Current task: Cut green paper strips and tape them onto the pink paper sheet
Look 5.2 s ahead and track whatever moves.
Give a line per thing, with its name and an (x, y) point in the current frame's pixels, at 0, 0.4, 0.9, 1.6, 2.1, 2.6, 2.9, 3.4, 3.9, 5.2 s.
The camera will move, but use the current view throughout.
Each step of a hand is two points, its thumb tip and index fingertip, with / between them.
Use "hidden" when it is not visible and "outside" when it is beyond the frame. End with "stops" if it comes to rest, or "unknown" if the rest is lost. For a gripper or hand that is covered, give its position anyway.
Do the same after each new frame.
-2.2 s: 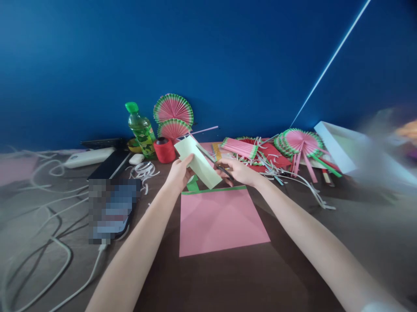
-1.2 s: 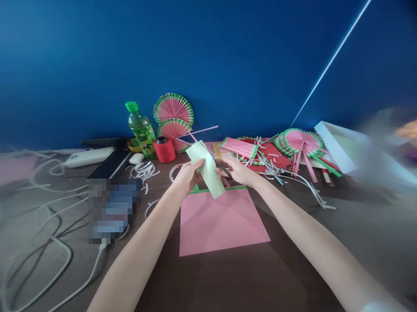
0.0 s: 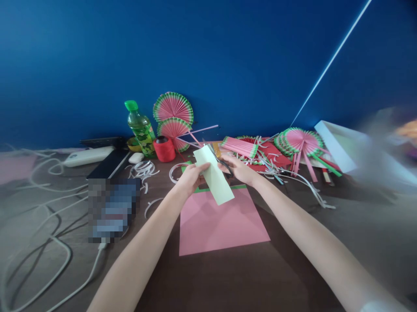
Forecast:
light green paper sheet: (214, 174) (209, 172) (203, 161) (206, 162) (202, 156) (205, 157) (206, 158) (207, 158) (207, 159) (169, 172)
black-handled scissors: (218, 159) (220, 159) (222, 155) (226, 153) (220, 159) (220, 162) (220, 161) (220, 160) (220, 161) (253, 179)
left hand: (210, 165)/(211, 164) (207, 163)/(207, 161) (196, 155)/(199, 154) (190, 143)/(203, 147) (199, 154)/(196, 157) (202, 156)/(200, 158) (203, 157)/(202, 158) (203, 156)/(202, 157) (203, 157)/(202, 158) (170, 161)/(175, 158)
right hand: (215, 168)/(215, 165) (217, 163)/(216, 163) (214, 170)/(217, 154) (218, 167)/(219, 156) (215, 167)/(212, 162) (214, 169)/(211, 165) (214, 167)/(213, 168) (214, 165)/(216, 168) (213, 169)/(216, 169) (255, 173)/(247, 170)

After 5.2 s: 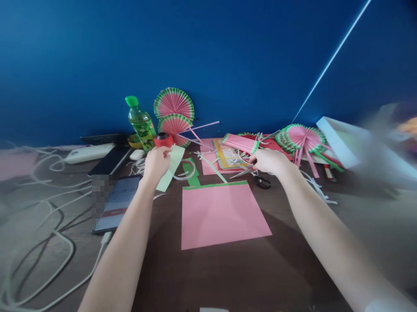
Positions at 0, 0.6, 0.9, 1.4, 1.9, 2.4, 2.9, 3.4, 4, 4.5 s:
black-handled scissors: (254, 175) (255, 182) (255, 185) stops
long light green paper strip: (216, 171) (216, 171) (218, 172) (207, 169) (205, 169) (212, 173) (219, 197) (220, 195) (243, 191) (243, 191)
short light green paper strip: hidden hidden hidden hidden hidden hidden hidden hidden (212, 156) (194, 168)
left hand: (170, 157)/(176, 154) (185, 161)/(190, 160) (186, 162)/(190, 161) (189, 164)/(193, 164) (190, 165)/(194, 165) (187, 161)/(193, 161) (190, 162)/(195, 162) (191, 162)/(196, 161) (188, 164)/(192, 164) (184, 162)/(190, 161)
right hand: (256, 169)/(248, 166) (221, 165)/(221, 164) (212, 169)/(213, 169) (215, 175)/(211, 170) (215, 173)/(211, 172) (225, 173)/(217, 173) (228, 196)/(222, 195) (230, 193)/(224, 194) (215, 164)/(214, 162) (196, 177)/(196, 177)

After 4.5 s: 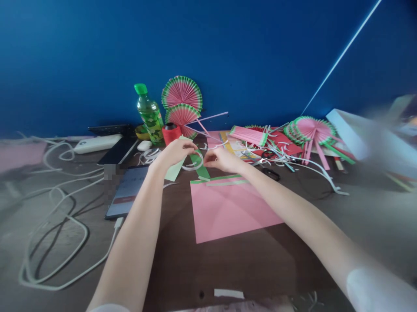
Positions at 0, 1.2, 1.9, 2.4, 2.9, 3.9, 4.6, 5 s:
short light green paper strip: (202, 157) (197, 176) (198, 184) (199, 187) (199, 188) (206, 185) stops
left hand: (193, 150)/(198, 151) (194, 183)/(193, 175) (189, 180)/(190, 173) (188, 179)/(191, 174) (188, 178)/(191, 175) (182, 163)/(177, 153) (174, 158)/(173, 150) (173, 156)/(174, 146)
right hand: (205, 166)/(205, 166) (197, 188)/(201, 180) (203, 191)/(199, 187) (201, 191)/(196, 186) (200, 193)/(193, 191) (215, 191)/(216, 183) (206, 168)/(199, 168) (203, 162)/(200, 162)

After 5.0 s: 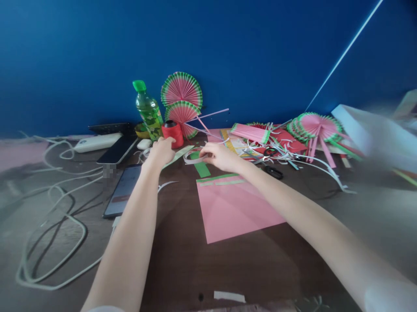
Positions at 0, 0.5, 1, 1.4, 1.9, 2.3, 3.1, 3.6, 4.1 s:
light green paper sheet: (176, 156) (173, 159) (166, 164) stops
thin white tape roll: (195, 156) (210, 146) stops
left hand: (172, 154)/(173, 144) (210, 156)/(214, 154) (213, 152)/(216, 151) (211, 151)/(215, 154) (213, 147)/(212, 154) (214, 149)/(216, 152) (215, 141)/(213, 142) (216, 142)/(216, 143) (214, 137)/(213, 139)
right hand: (203, 160)/(199, 160) (218, 143)/(209, 136) (219, 142)/(213, 139) (216, 142)/(219, 140) (217, 140)/(222, 132) (218, 139)/(219, 133) (218, 140)/(218, 142) (221, 141)/(221, 147) (218, 139)/(217, 145)

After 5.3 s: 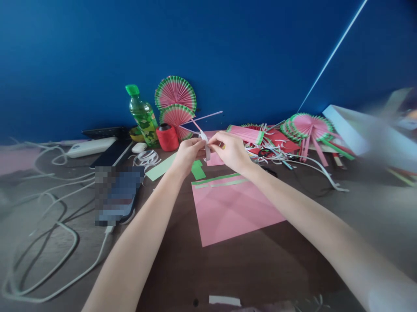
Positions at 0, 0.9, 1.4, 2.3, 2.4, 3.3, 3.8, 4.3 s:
thin white tape roll: (205, 146) (199, 143) (199, 143) (198, 144) (200, 144) (200, 143) (212, 151) (213, 148)
left hand: (207, 141)/(209, 145) (203, 141)/(206, 138) (204, 144)/(205, 137) (203, 144)/(205, 139) (204, 143)/(207, 139) (202, 141)/(206, 138) (210, 147)/(216, 143) (209, 144)/(218, 133)
right hand: (210, 145)/(210, 149) (207, 149)/(207, 151) (208, 146)/(207, 150) (206, 145)/(207, 147) (207, 141)/(209, 143) (208, 136)/(211, 138) (224, 117)/(227, 123) (227, 116)/(230, 124)

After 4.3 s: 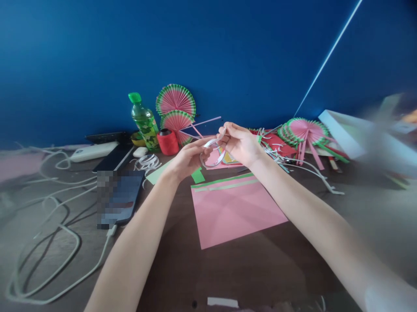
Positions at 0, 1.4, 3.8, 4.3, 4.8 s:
thin white tape roll: (212, 153) (200, 149) (200, 160) stops
left hand: (208, 150)/(217, 139) (199, 151)/(205, 142) unknown
right hand: (225, 123)/(228, 130) (227, 122)/(227, 124) (220, 146)/(224, 148) (219, 147)/(224, 148) (217, 147)/(219, 148)

